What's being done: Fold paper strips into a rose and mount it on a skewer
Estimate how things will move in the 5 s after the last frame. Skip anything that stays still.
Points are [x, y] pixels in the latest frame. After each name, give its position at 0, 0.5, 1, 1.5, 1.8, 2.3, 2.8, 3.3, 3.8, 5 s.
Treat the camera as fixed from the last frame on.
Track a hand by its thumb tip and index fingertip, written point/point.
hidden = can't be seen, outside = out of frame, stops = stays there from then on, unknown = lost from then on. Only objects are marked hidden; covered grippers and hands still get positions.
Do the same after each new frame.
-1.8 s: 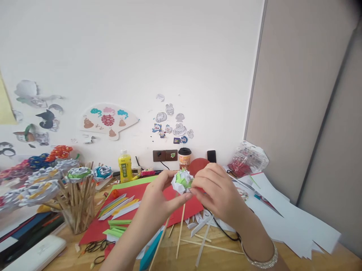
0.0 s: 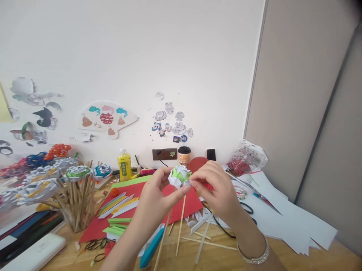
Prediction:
left hand: [188, 183]/[182, 174] [187, 182]/[181, 173] [177, 180]/[180, 163] [174, 176]/[181, 163] [173, 173]/[182, 161] [172, 176]/[181, 162] [174, 179]/[181, 166] [178, 182]/[183, 166] [177, 178]/[182, 164] [191, 187]/[188, 168]
right hand: [192, 179]/[191, 184] [193, 180]/[189, 185] [194, 180]/[189, 181] [193, 180]/[188, 176] [194, 180]/[187, 178] [195, 182]/[189, 183] [191, 182]/[191, 187] [190, 184]/[188, 183] [193, 182]/[187, 181] [193, 181]/[196, 188]

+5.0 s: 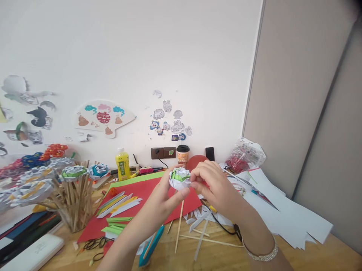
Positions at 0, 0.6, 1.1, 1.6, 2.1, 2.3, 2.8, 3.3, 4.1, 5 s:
left hand: [189, 185]/[186, 166] [189, 184]/[184, 165] [187, 186]/[180, 167] [190, 189]/[185, 168] [185, 181]/[183, 167] [187, 183]/[184, 167] [185, 181]/[182, 164] [178, 181]/[180, 163] [177, 177]/[180, 163] [171, 173]/[183, 161]
right hand: [190, 180]/[193, 186] [188, 181]/[189, 185] [185, 187]/[187, 189] [190, 184]/[189, 191] [192, 188]/[182, 184] [191, 183]/[184, 183] [192, 187]/[182, 187] [191, 180]/[187, 181] [190, 179]/[188, 183] [192, 180]/[189, 179]

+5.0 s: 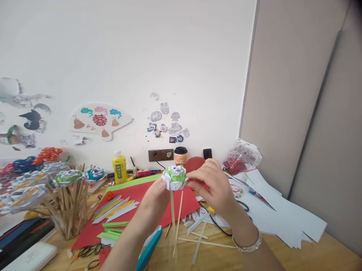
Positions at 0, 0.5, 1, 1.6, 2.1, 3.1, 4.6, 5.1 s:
left hand: [169, 176]/[180, 163] [169, 175]/[179, 163] [171, 177]/[183, 167] [173, 179]/[181, 166] [173, 176]/[182, 165] [177, 179]/[180, 167] [162, 186]/[171, 167] [165, 188]/[175, 170]
right hand: [188, 182]/[186, 181] [186, 184]/[187, 188] [188, 183]/[188, 187] [189, 184]/[189, 187] [190, 184]/[190, 190] [193, 180]/[189, 181] [202, 190]/[188, 177] [201, 192]/[187, 176]

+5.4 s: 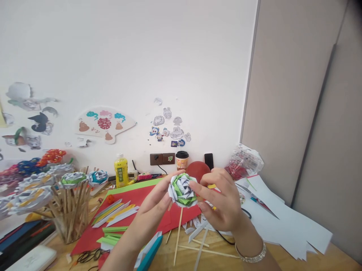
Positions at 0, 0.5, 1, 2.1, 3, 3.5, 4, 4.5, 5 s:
green and white paper rose on a skewer: [183, 190] [187, 195] [185, 189] [145, 175] [140, 173] [138, 173] [144, 172] [144, 174] [138, 174]
left hand: [169, 191]/[179, 175] [175, 197]/[184, 176] [177, 197]/[182, 174] [150, 173]/[146, 155] [143, 170]/[142, 157] [137, 168]/[142, 159] [138, 167]/[148, 165] [137, 165]/[145, 166] [140, 174]/[149, 164]
right hand: [202, 199]/[189, 185] [204, 208]/[188, 188] [200, 219]/[187, 193] [169, 201]/[161, 205] [173, 195]/[163, 201] [176, 198]/[163, 187] [181, 200]/[165, 187] [182, 209]/[165, 189] [170, 199]/[160, 200]

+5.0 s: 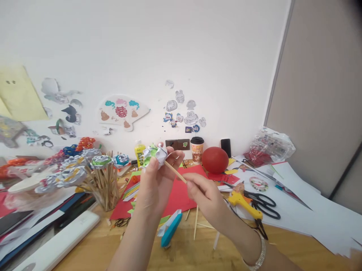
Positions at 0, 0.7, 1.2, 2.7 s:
green and white paper rose on a skewer: [154, 157] [156, 161] [155, 162] outside
left hand: [156, 156]/[164, 146] [169, 162]/[171, 155] [172, 161]/[170, 154] outside
right hand: [188, 182]/[178, 183] [187, 184]/[177, 188] [187, 182]/[180, 191] [190, 181]/[184, 180]

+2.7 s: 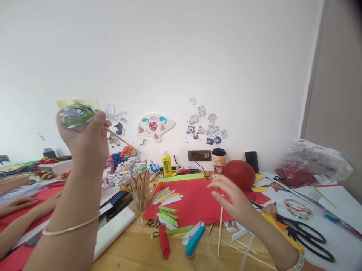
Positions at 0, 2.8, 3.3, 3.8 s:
green and white paper rose on a skewer: [78, 117] [250, 235] [247, 234] [189, 181]
left hand: [106, 115]/[78, 111] [267, 246]/[262, 214] [264, 241]/[261, 211] [208, 184]/[186, 162]

